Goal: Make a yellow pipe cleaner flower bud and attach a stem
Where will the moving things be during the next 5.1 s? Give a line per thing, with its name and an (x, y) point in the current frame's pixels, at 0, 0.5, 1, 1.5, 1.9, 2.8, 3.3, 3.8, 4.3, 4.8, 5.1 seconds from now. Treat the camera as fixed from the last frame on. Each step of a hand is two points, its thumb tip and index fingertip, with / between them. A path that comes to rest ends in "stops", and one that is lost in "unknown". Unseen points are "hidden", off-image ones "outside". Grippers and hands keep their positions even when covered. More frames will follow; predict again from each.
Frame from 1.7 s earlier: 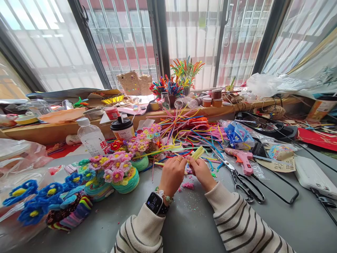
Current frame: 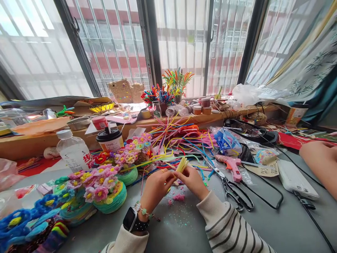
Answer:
yellow pipe cleaner bundle: (182, 166) (185, 167) (185, 167) (176, 162) (172, 163) (169, 157) (176, 164) (178, 168) (179, 171) stops
black-handled scissors: (228, 186) (228, 186) (228, 186) (228, 186) (225, 184) (206, 210) (205, 207) (200, 210) (195, 209) stops
left hand: (175, 178)/(175, 180) (176, 179)/(175, 183) (178, 176)/(177, 178) (172, 170)/(172, 172) (169, 167)/(170, 171) (164, 165)/(165, 169) (171, 169)/(171, 175) (174, 172)/(174, 180) (176, 173)/(175, 185) (177, 174)/(173, 185) (177, 176)/(174, 187)
right hand: (175, 172)/(177, 176) (179, 167)/(181, 172) (179, 169)/(179, 172) (237, 200)/(234, 193) (227, 191)/(233, 192) (218, 235)/(206, 223) (212, 228)/(204, 223) (211, 239)/(202, 229) (203, 229)/(200, 232) (202, 228)/(202, 232) (206, 227)/(203, 231)

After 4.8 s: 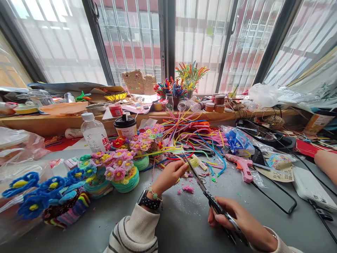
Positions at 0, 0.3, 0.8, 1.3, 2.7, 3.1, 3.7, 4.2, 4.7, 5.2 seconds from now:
yellow pipe cleaner bundle: (192, 164) (193, 164) (193, 164) (191, 166) (187, 172) (185, 172) (184, 171) (183, 168) (183, 172) (184, 173)
black-handled scissors: (210, 198) (210, 197) (209, 197) (209, 195) (207, 192) (206, 192) (202, 191) (201, 189) (206, 192) (205, 192)
right hand: (215, 217)/(212, 221) (219, 216)/(213, 220) (210, 220)/(214, 220) (216, 217)/(216, 216) (226, 214)/(212, 212) (224, 214)/(214, 214) (221, 208)/(205, 212) (206, 199)/(209, 206) (228, 217)/(214, 214) (227, 219)/(214, 215)

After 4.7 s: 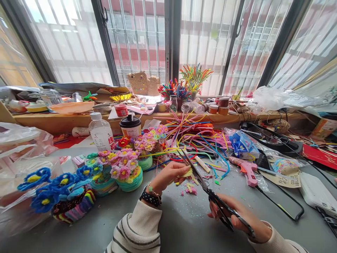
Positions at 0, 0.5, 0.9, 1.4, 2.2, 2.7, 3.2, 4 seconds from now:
yellow pipe cleaner bundle: (187, 173) (188, 174) (189, 176) (172, 155) (181, 165) hidden hidden hidden
black-handled scissors: (211, 194) (210, 194) (211, 193) (222, 177) (227, 181) stops
yellow-green pipe cleaner stem: hidden hidden hidden hidden (146, 159) (149, 172) stops
left hand: (190, 167)/(190, 180) (190, 169)/(185, 181) (191, 170)/(188, 184) (179, 160)/(172, 161) (176, 165)/(178, 163) (169, 173)/(172, 175) (173, 175)/(177, 174) (170, 168)/(174, 167)
right hand: (233, 219)/(218, 216) (232, 221)/(218, 218) (222, 214)/(226, 217) (223, 186)/(230, 189) (258, 185)/(260, 188) (248, 187)/(248, 189) (187, 169)/(188, 172) (197, 171)/(198, 174)

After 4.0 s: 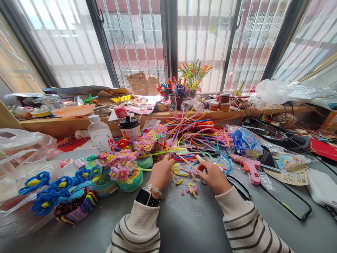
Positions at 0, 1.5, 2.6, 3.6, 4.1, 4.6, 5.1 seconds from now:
yellow-green pipe cleaner stem: (147, 170) (150, 174) (150, 179) (152, 180) stops
left hand: (170, 168)/(174, 166) (178, 182)/(178, 182) (185, 190)/(183, 182) (188, 185)/(186, 185) (187, 186)/(184, 184) (186, 186)/(186, 184) (188, 186)/(185, 187)
right hand: (197, 170)/(198, 173) (194, 181)/(196, 183) (197, 194)/(194, 184) (196, 180)/(195, 182) (192, 188)/(192, 184) (193, 187)/(190, 187) (188, 187)/(189, 188)

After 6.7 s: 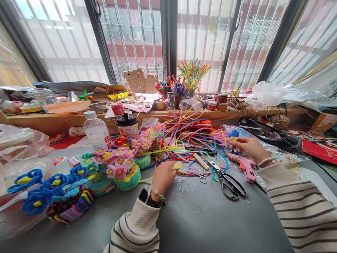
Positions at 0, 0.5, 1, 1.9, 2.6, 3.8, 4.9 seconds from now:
yellow pipe cleaner bundle: (177, 166) (177, 167) (177, 166) (177, 151) (177, 152) (180, 157) (191, 154)
yellow-green pipe cleaner stem: (147, 180) (147, 180) (146, 180) hidden (177, 185) (178, 190) (179, 183)
pink and yellow pipe cleaner scraps: (230, 141) (251, 124) hidden hidden hidden hidden hidden
left hand: (176, 168)/(175, 172) (176, 169)/(175, 173) (178, 168)/(176, 169) (178, 156)/(178, 153) (181, 159)/(182, 157) (188, 163)/(186, 166) (185, 160)/(184, 164)
right hand: (229, 142)/(228, 142) (248, 123)/(253, 125) (244, 134)/(245, 134) unknown

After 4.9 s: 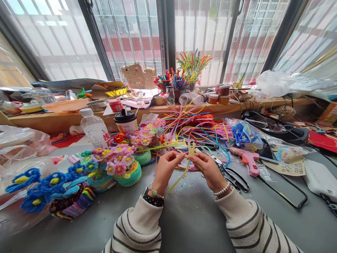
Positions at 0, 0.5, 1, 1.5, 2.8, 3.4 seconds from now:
yellow pipe cleaner bundle: (191, 150) (196, 146) (188, 157) (186, 159) (186, 161) (187, 154)
yellow-green pipe cleaner stem: (180, 179) (186, 176) (188, 189) (186, 188) (186, 191) (186, 182)
left hand: (185, 155)/(184, 160) (187, 157)/(190, 163) (188, 159)/(185, 161) (182, 163)/(182, 163) (185, 164)/(185, 164) (182, 156)/(182, 151)
right hand: (190, 156)/(190, 160) (196, 154)/(195, 157) (189, 164)/(193, 171) (185, 165)/(189, 171) (186, 167)/(188, 172) (189, 161)/(188, 164)

